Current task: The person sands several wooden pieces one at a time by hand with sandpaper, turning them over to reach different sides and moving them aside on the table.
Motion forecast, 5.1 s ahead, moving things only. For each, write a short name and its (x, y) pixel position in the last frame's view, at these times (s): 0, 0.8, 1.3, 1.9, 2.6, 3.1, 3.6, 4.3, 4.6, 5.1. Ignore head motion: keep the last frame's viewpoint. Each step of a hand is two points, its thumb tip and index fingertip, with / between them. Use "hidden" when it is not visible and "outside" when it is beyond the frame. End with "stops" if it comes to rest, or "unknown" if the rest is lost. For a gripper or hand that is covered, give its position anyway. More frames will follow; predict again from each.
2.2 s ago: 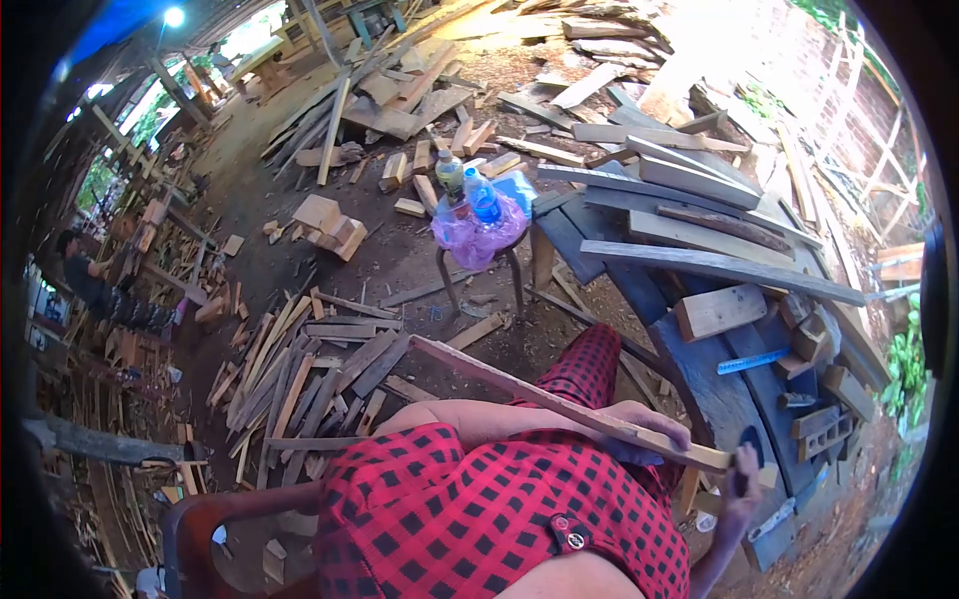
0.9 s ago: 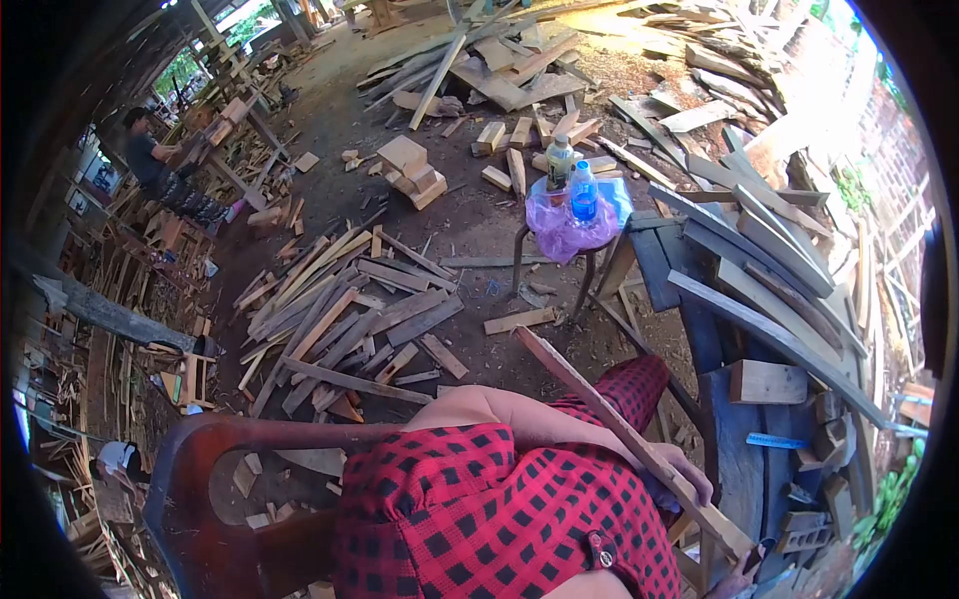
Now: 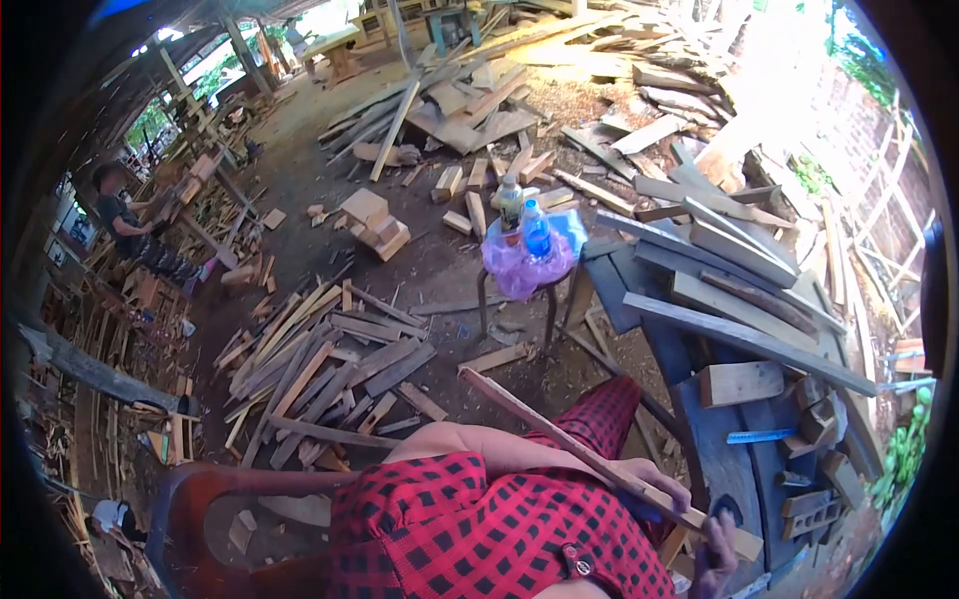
thick pale tapered wooden piece: (607, 467) (610, 472) (632, 467) (691, 460) (709, 456) (702, 454) (712, 441) hidden (830, 514) (752, 508)
dark sandpaper sheet: (725, 514) (763, 536) (714, 519) (718, 495) (787, 512) (759, 493) (773, 495) (844, 547) (805, 533) (726, 546)
left hand: (660, 516)/(680, 519) (666, 513)/(683, 517) (674, 504)/(696, 486) (695, 459)/(698, 456) (694, 424)/(691, 445) (689, 427)/(689, 442) (722, 451)/(725, 442) (758, 480)/(753, 470) (720, 420)/(728, 452) (669, 390)/(680, 399)
right hand: (703, 545)/(716, 519) (751, 541)/(758, 528) (695, 535)/(711, 513) (694, 517)/(717, 494) (774, 505)/(787, 499) (735, 500)/(754, 485) (753, 508)/(775, 489) (835, 511)/(842, 506) (837, 519)/(844, 509) (728, 538)/(740, 524)

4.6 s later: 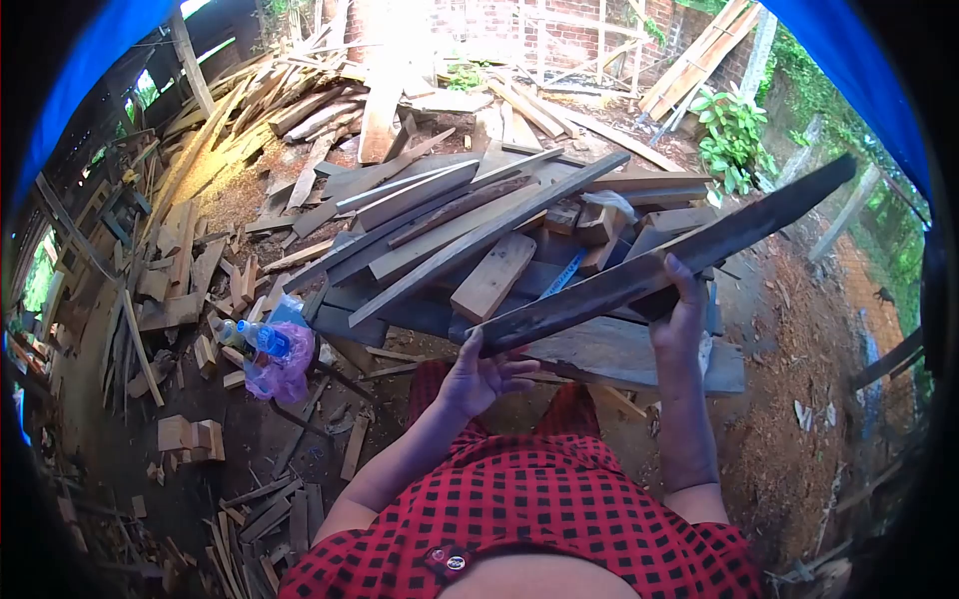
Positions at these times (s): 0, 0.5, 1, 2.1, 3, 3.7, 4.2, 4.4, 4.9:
thick pale tapered wooden piece: (659, 267) (591, 340) (562, 344) (557, 351) (563, 361) (472, 251) (460, 214) (467, 214) (449, 228)
dark sandpaper sheet: (656, 302) (611, 381) (596, 355) (633, 328) (541, 360) (633, 329) (615, 324) stops
left hand: (471, 330)/(518, 335) (409, 357)/(433, 349) (416, 356)/(434, 352) (431, 381)/(434, 361) (447, 386)/(440, 371) (320, 319)/(328, 313) (355, 246)/(359, 249) (368, 240)/(365, 247) (413, 425)/(443, 404)
right hand: (669, 262)/(670, 248) (602, 376)/(600, 357) (581, 384)/(579, 361) (624, 334)/(626, 313) (535, 388)/(524, 367) (627, 340)/(631, 329) (593, 335)/(601, 321) stops

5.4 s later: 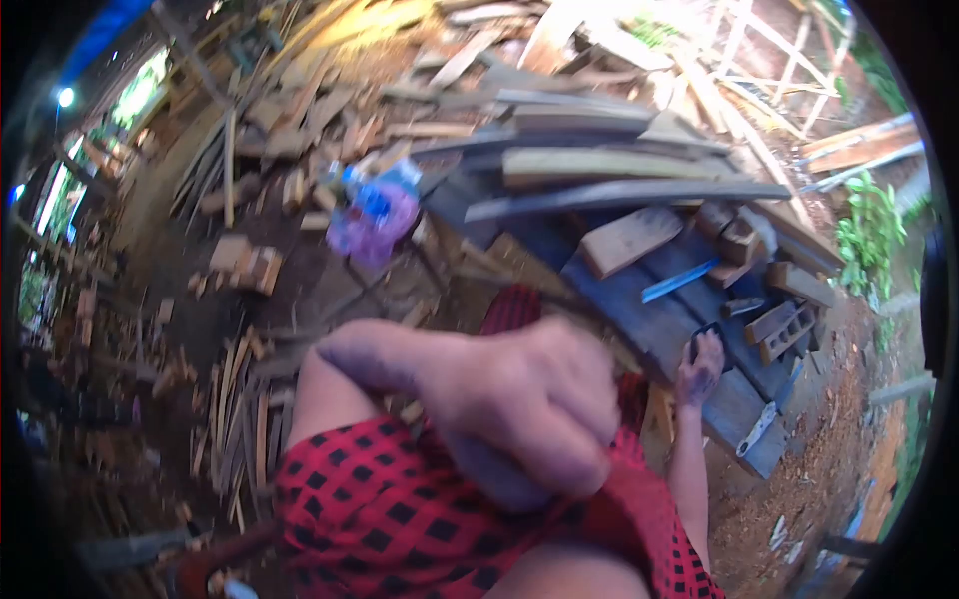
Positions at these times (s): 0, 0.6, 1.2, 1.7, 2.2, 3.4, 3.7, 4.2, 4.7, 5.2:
thin brown tapered wooden slat: (542, 85) (542, 85) (542, 85) (542, 85) (542, 85) (542, 85) (542, 85) (535, 82) (540, 72) (584, 50)
left hand: (551, 501)/(566, 486) outside/(571, 576) (581, 573)/(581, 558) (506, 382)/(507, 340) (511, 381)/(509, 332) (424, 184)/(427, 176) (424, 93)/(422, 98) (456, 84)/(456, 93) (464, 73)/(465, 79) (465, 31)/(470, 33)

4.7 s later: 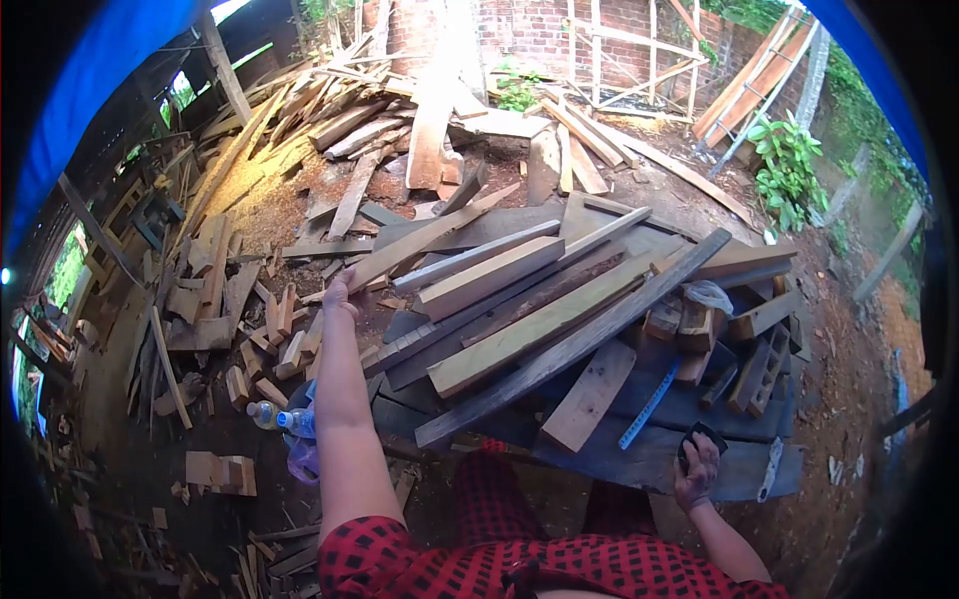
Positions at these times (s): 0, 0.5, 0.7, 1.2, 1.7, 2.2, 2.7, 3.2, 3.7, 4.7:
thin brown tapered wooden slat: (430, 232) (465, 223) (577, 249) (687, 435) (679, 446) (683, 445) (681, 446) (684, 450) (710, 458) (693, 461)
dark sandpaper sheet: (701, 446) (711, 452) (712, 454) (759, 470) (731, 452) (777, 397) (628, 482) (763, 420) (696, 476) (649, 505)
left hand: (352, 266)/(356, 271) (328, 267)/(336, 257) (350, 332)/(364, 317) (584, 462)/(587, 452) (581, 467)/(593, 462) (563, 464)/(582, 463) (541, 463)/(577, 460) (587, 504)/(586, 475) (601, 526)/(603, 498) (585, 524)/(587, 499)
right hand: (680, 463)/(688, 445) (684, 465)/(696, 448) (686, 466)/(697, 452) (735, 488)/(751, 470) (702, 467)/(711, 444) (768, 395)/(774, 389) (601, 521)/(603, 497) (747, 414)/(754, 402) (670, 511)/(670, 490) (634, 534)/(632, 512)

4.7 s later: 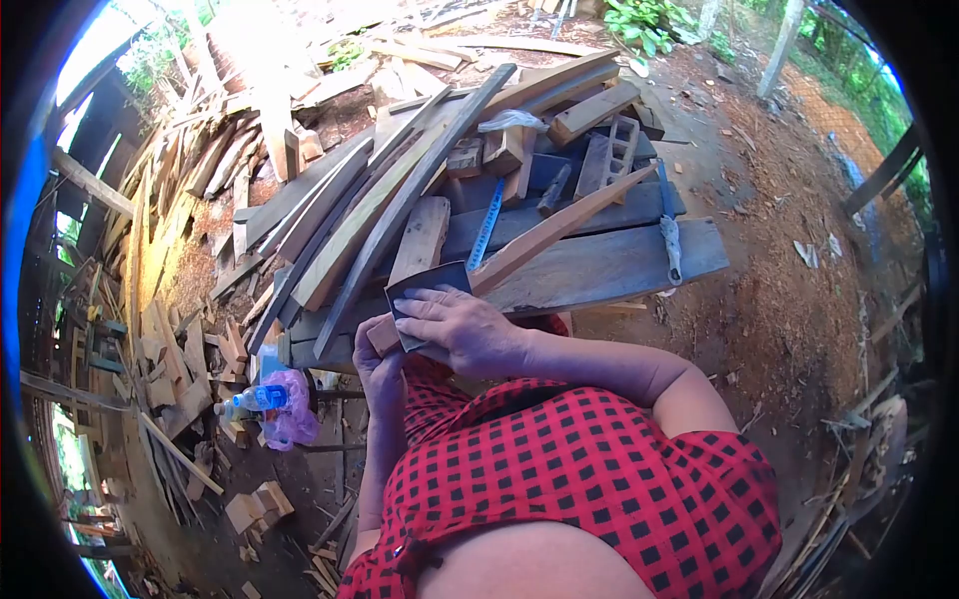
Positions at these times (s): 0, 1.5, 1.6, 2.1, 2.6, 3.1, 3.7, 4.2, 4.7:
thin brown tapered wooden slat: (512, 256) (339, 230) (293, 223) (259, 198) (288, 184) (303, 184) stops
dark sandpaper sheet: (430, 299) (519, 271) (516, 273) (513, 272) (510, 266) (513, 268) (512, 273) stops
left hand: (409, 346)/(389, 319) (246, 345)/(257, 332) (222, 345)/(234, 334) (210, 266)/(219, 265) (238, 237)/(243, 239) (266, 240)/(257, 249) (296, 349)/(263, 336) (412, 391)/(365, 365) (404, 386)/(362, 366)
right hand: (433, 333)/(416, 311) (516, 301)/(504, 281) (509, 301)/(497, 282) (507, 300)/(493, 279) (507, 300)/(492, 278) (511, 301)/(493, 277) stops

